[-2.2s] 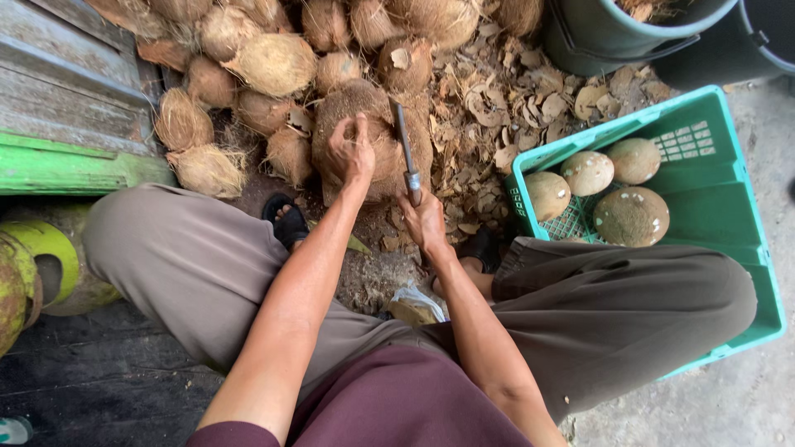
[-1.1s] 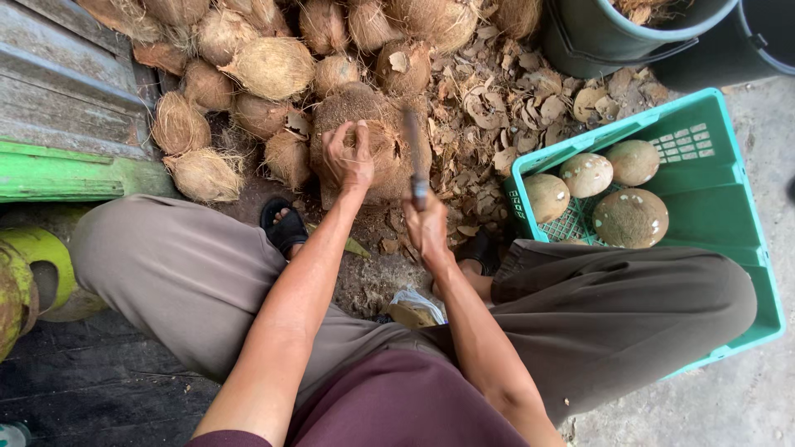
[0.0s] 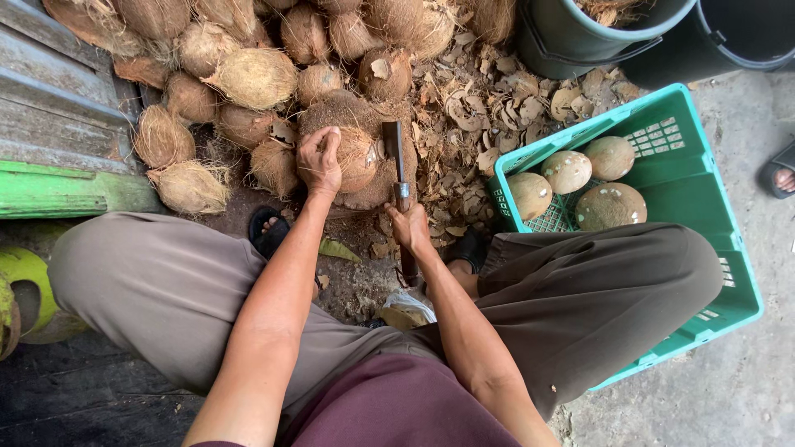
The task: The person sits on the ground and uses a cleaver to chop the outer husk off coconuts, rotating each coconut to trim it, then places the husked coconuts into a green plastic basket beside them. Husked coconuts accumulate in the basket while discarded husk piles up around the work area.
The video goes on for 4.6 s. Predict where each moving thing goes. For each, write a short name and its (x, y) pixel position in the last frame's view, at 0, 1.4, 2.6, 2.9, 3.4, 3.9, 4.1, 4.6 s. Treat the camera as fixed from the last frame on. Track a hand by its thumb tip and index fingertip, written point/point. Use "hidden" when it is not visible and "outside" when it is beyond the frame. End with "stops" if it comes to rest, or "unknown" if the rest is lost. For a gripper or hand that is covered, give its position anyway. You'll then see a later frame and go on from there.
cleaver with wooden handle: (402, 186) (406, 187) (405, 189) (408, 190) (410, 188) (425, 165) (439, 162) (420, 174)
left hand: (334, 129)/(333, 131) (338, 131)/(337, 134) (338, 132)/(337, 135) (341, 131)/(340, 136) (346, 130)/(343, 134) (347, 115)/(350, 127) (348, 107)/(355, 124) (336, 114)/(341, 139)
right hand: (385, 204)/(392, 210) (388, 203)/(393, 210) (388, 204)/(397, 214) (390, 206)/(398, 214) (393, 205)/(400, 216) (410, 184)/(424, 202) (416, 181)/(421, 198) (400, 186)/(401, 198)

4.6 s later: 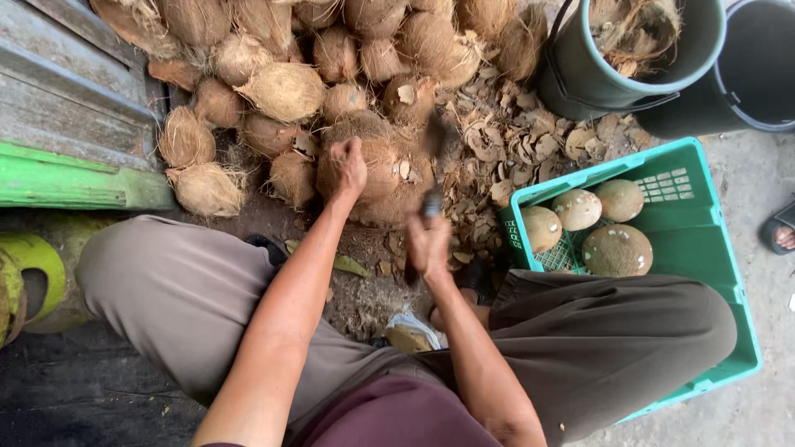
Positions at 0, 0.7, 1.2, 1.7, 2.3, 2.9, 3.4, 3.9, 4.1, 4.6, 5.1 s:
cleaver with wooden handle: (432, 196) (445, 178) (437, 185) (419, 197) (418, 193) (414, 199) (426, 186) (443, 184) (450, 194) (415, 195) (415, 191)
left hand: (354, 129)/(356, 154) (357, 136)/(366, 153) (362, 137)/(369, 145) (365, 145)/(355, 145) (271, 53)/(160, 1) (362, 141)/(343, 139) (351, 137)/(355, 145) (355, 133)/(364, 151) (356, 138)/(363, 155) (358, 134)/(362, 141) (360, 135)/(366, 150)
right hand: (411, 206)/(412, 218) (417, 196)/(424, 219) (419, 203)/(426, 223) (403, 210)/(408, 224) (399, 206)/(404, 216) (394, 212)/(402, 222) (409, 200)/(415, 217) (418, 204)/(424, 227) (420, 200)/(425, 224) (399, 215)/(405, 228) (398, 209)/(411, 229)

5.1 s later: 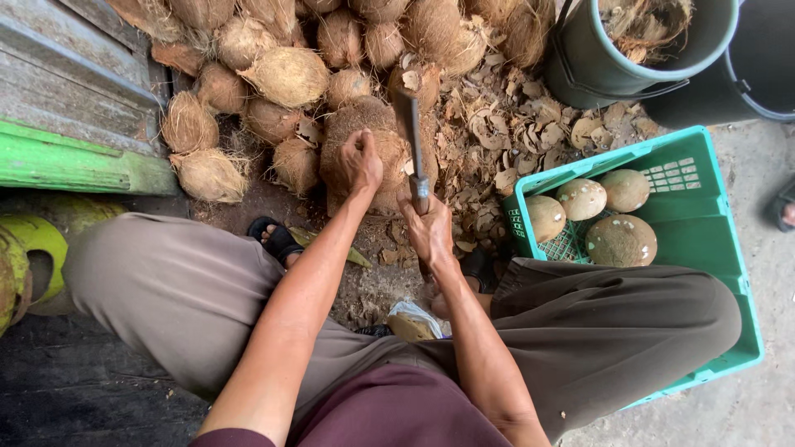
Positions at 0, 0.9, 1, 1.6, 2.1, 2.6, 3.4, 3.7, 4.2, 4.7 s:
cleaver with wooden handle: (419, 180) (437, 174) (446, 174) (418, 182) (419, 189) (431, 179) (415, 181) (417, 183) (417, 184) (413, 179)
brown coconut with chipped shell: (374, 161) (369, 161) (372, 160) (368, 162) (369, 164) (364, 159) (364, 154) (364, 155) (364, 160) (359, 152)
left hand: (364, 124)/(370, 139) (368, 127)/(364, 128) (373, 128)/(372, 132) (362, 131)/(363, 138) (382, 137)/(364, 139) (378, 141)/(360, 129) (361, 121)/(364, 133) (363, 122)/(368, 132) (364, 133)/(364, 144) (359, 135)/(345, 120)
right hand: (401, 198)/(414, 218) (418, 197)/(424, 211) (417, 194)/(430, 216) (401, 203)/(413, 219) (409, 210)/(411, 213) (414, 198)/(423, 203) (398, 197)/(404, 214) (402, 194)/(408, 204) (403, 201)/(406, 216) (400, 202)/(405, 211)

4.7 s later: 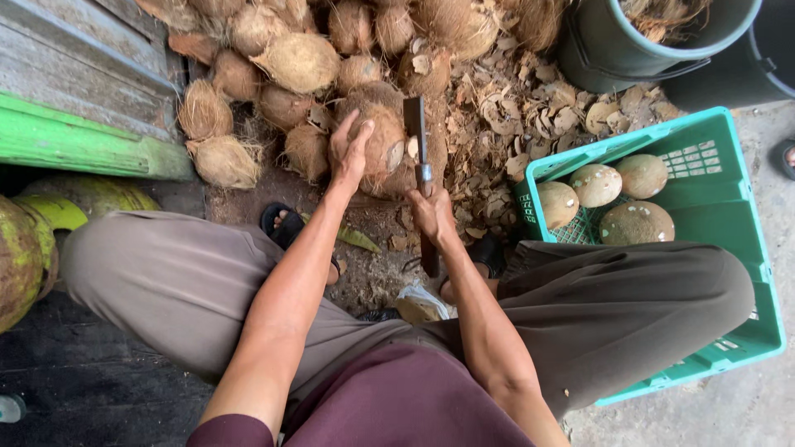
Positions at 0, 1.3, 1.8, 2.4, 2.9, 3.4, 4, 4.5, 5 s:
cleaver with wooden handle: (424, 168) (438, 165) (431, 170) (418, 173) (457, 147) (466, 155) (424, 168) (453, 149) (417, 180)
left hand: (370, 123)/(356, 110) (371, 112)/(376, 126) (376, 114)/(382, 125) (365, 129)/(359, 131) (376, 106)/(375, 126) (375, 108)/(374, 127) (374, 116)/(376, 130) (378, 121)/(375, 135) (381, 133)/(363, 137)
right hand: (411, 191)/(415, 201) (421, 177)/(423, 193) (412, 186)/(417, 201) (405, 198)/(411, 206) (431, 170)/(437, 189) (434, 167)/(434, 190) (411, 186)/(417, 201) (427, 169)/(433, 189) (402, 200)/(414, 214)

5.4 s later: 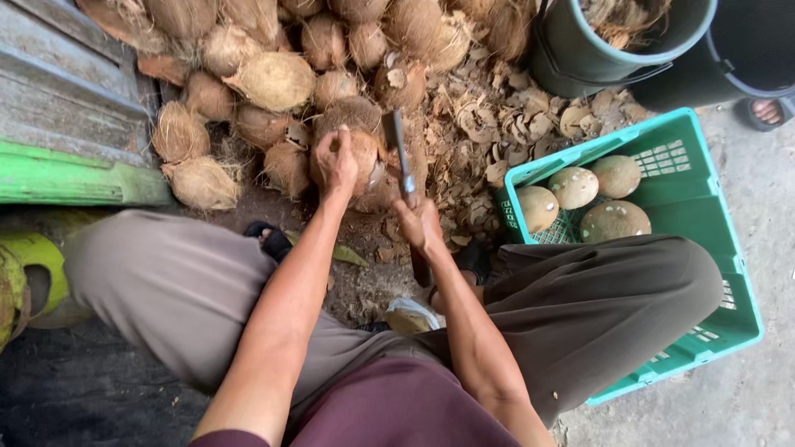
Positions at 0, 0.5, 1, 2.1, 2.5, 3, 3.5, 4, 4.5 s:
cleaver with wooden handle: (407, 179) (418, 172) (435, 169) (401, 183) (423, 164) (415, 168) (392, 194) (437, 165) (402, 192)
brown coconut with chipped shell: (350, 161) (356, 161) (361, 162) (355, 167) (355, 166) (353, 165) (336, 170) (349, 162) (347, 166)
left hand: (343, 125)/(350, 139) (346, 128)/(354, 141) (356, 135)/(354, 148) (356, 137)/(350, 147) (350, 136)/(348, 146) (351, 136)/(347, 148) (327, 135)/(314, 145) (360, 149)/(341, 126) (337, 142)/(333, 137)
right hand: (396, 199)/(407, 216) (399, 193)/(399, 199) (411, 182)/(419, 204) (395, 206)/(389, 207) (403, 187)/(409, 205) (399, 187)/(411, 210) (382, 214)/(389, 220) (419, 189)/(428, 198) (391, 210)/(398, 216)

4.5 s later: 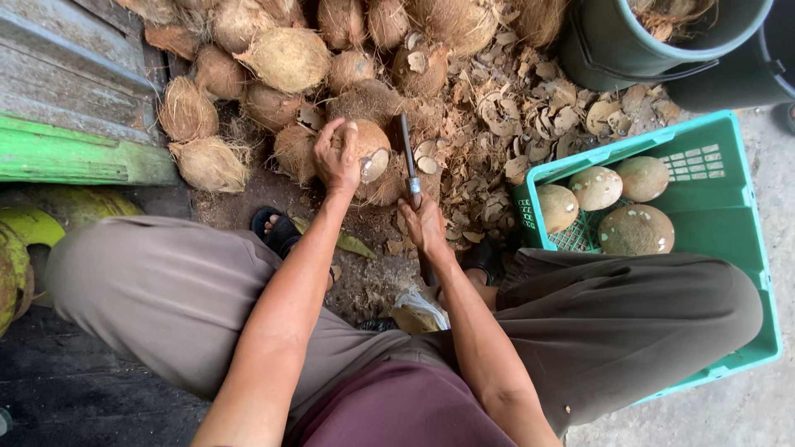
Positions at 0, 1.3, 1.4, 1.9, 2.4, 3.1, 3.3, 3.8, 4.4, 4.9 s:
cleaver with wooden handle: (414, 181) (410, 162) (434, 150) (419, 160) (412, 175) (427, 160) (438, 148) (441, 154) (462, 143) (430, 155)
left hand: (349, 125)/(345, 120) (351, 110)/(355, 115) (349, 112)/(354, 119) (359, 116)/(359, 122) (363, 122)/(358, 125) (330, 110)/(336, 122) (332, 113)/(340, 126) (341, 105)/(348, 116) stops
right hand: (402, 199)/(408, 206) (390, 184)/(403, 200) (406, 176)/(412, 193) (406, 182)/(409, 192) (400, 189)/(411, 209) (412, 185)/(418, 189) (413, 178)/(422, 185) (426, 174)/(434, 190) (426, 175)/(427, 191) (404, 174)/(408, 190)

